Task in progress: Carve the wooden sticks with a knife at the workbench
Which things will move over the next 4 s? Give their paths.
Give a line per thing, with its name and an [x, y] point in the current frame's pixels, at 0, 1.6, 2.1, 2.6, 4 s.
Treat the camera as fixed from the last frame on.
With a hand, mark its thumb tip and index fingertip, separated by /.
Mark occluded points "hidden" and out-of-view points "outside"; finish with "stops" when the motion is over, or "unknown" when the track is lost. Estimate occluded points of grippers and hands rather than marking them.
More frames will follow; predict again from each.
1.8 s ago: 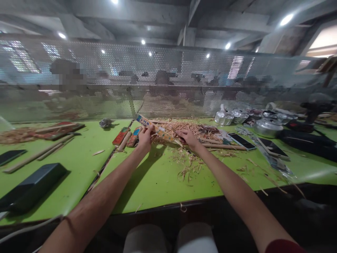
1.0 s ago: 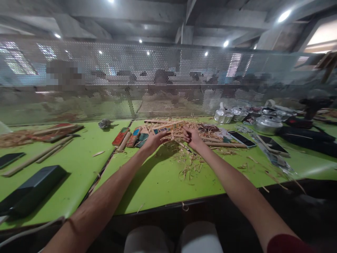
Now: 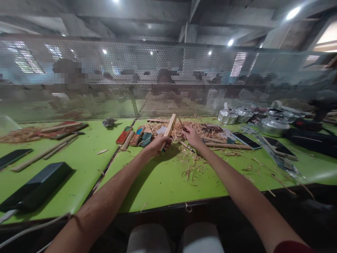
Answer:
flat pale wooden stick with label: [168, 131] [171, 133] [169, 131] [172, 133] [177, 133]
thin carving knife: [182, 125] [178, 136] [176, 131] hidden [180, 137]
left hand: [173, 141]/[170, 139] [176, 142]/[171, 138] [172, 142]/[169, 137] [175, 144]/[174, 138] [178, 146]/[179, 132]
right hand: [181, 132]/[181, 130] [180, 137]/[180, 134] [178, 136]/[176, 136] unknown

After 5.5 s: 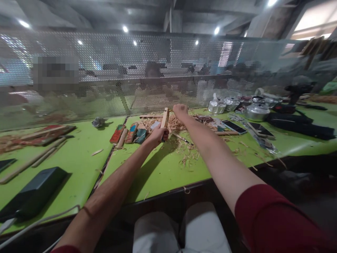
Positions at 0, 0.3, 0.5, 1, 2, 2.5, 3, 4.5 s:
flat pale wooden stick with label: [164, 124] [164, 125] [162, 124] [165, 125] [168, 128] [168, 126] [178, 125] [167, 126]
thin carving knife: hidden hidden [187, 110] [177, 121] [171, 129] hidden hidden hidden
left hand: [170, 132]/[165, 126] [168, 134]/[166, 127] [167, 133]/[165, 126] [169, 136]/[167, 124] [174, 137]/[169, 131] [176, 133]/[169, 130] [179, 137]/[176, 129] [174, 134]/[167, 131]

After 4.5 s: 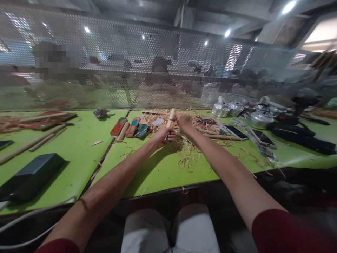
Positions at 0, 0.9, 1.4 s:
thin carving knife: hidden [183, 115] [173, 126]

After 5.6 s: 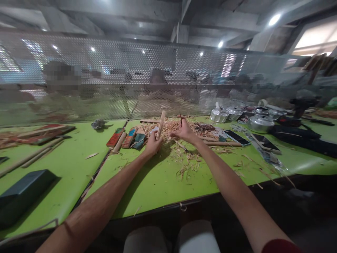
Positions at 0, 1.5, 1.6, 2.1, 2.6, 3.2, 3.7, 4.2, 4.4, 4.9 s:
flat pale wooden stick with label: [160, 128] [163, 128] [163, 128] [163, 131] [159, 131] [165, 130] [166, 135] [165, 135] [167, 137] [165, 135]
thin carving knife: [181, 120] [168, 134] [168, 134] [168, 135] [177, 125] [172, 132] [169, 134] [169, 136] [172, 135] [169, 135]
left hand: [164, 139]/[160, 132] [173, 144]/[166, 140] [173, 144]/[165, 140] [172, 144]/[167, 140] [168, 138]/[162, 139] [169, 144]/[163, 135] [172, 141]/[166, 137] stops
right hand: [166, 135]/[176, 115] [165, 148]/[159, 134] [165, 149]/[158, 134] [165, 149]/[158, 135] [172, 135]/[172, 129] [175, 133]/[174, 135] [172, 139]/[173, 138] [175, 138]/[174, 138] stops

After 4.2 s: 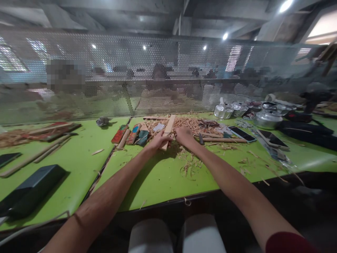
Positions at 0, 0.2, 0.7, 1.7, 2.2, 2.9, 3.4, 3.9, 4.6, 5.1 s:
flat pale wooden stick with label: [168, 132] [170, 134] [168, 132] [171, 133] [166, 132] [173, 135] [175, 134] [174, 137] [177, 138] [180, 136]
thin carving knife: [173, 133] [175, 132] [172, 132] [181, 126] [185, 123] [178, 129] [182, 125] [186, 124] [186, 124] [201, 117]
left hand: [174, 139]/[169, 134] [175, 141]/[170, 136] [175, 139]/[169, 134] [175, 141]/[172, 136] [172, 138]/[170, 134] [177, 144]/[174, 139] [178, 144]/[175, 140] [177, 145]/[175, 140] [179, 147]/[178, 142] [183, 150]/[182, 142]

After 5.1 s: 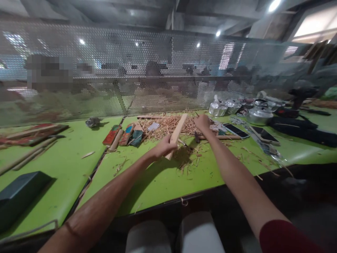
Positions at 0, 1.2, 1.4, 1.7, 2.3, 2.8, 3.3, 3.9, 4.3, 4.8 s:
flat pale wooden stick with label: [176, 136] [170, 135] [169, 137] [171, 137] [175, 139] [170, 138] [174, 144] [171, 135] stops
thin carving knife: [197, 115] [175, 122] [178, 123] [179, 122] [194, 117] [176, 128] [175, 129] [175, 131] [172, 129] [191, 116]
left hand: [180, 149]/[179, 141] [174, 139]/[172, 135] [175, 140]/[173, 136] [177, 142]/[174, 137] [182, 147]/[178, 142] [174, 143]/[173, 137] [177, 151]/[177, 144] [175, 140]/[174, 136] [171, 142]/[171, 138] [172, 141]/[173, 136]
right hand: [198, 119]/[199, 121] [182, 122]/[182, 123] [185, 122]/[184, 123] [186, 121]/[185, 122] [196, 121]/[197, 123] [183, 127]/[182, 127] [190, 124]/[190, 124] [181, 133]/[181, 132] [181, 129]/[179, 128] [197, 122]/[198, 122]

